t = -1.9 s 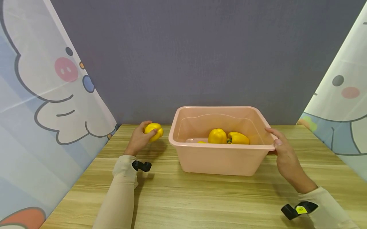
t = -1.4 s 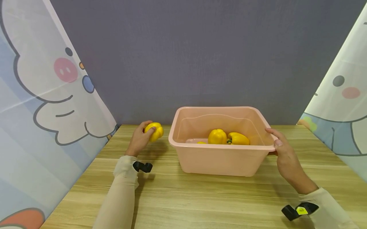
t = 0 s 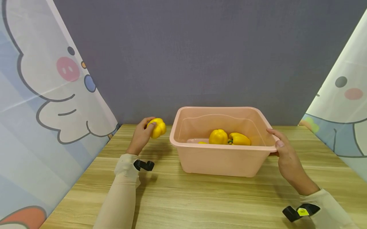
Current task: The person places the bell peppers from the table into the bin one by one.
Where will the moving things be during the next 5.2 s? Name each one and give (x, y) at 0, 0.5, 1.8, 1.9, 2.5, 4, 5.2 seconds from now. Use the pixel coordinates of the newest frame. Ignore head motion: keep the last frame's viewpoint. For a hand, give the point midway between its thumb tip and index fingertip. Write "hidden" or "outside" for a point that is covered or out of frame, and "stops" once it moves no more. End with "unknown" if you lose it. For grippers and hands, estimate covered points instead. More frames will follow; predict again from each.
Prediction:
yellow bell pepper: (157, 128) (158, 124) (161, 116) (161, 116) (167, 115) (180, 119) (191, 121)
left hand: (153, 120) (153, 116) (155, 109) (155, 109) (162, 109) (177, 114) (192, 115)

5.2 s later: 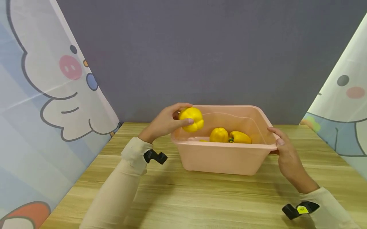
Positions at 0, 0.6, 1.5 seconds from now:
yellow bell pepper: (192, 120) (194, 113) (197, 113)
left hand: (193, 114) (195, 106) (200, 105)

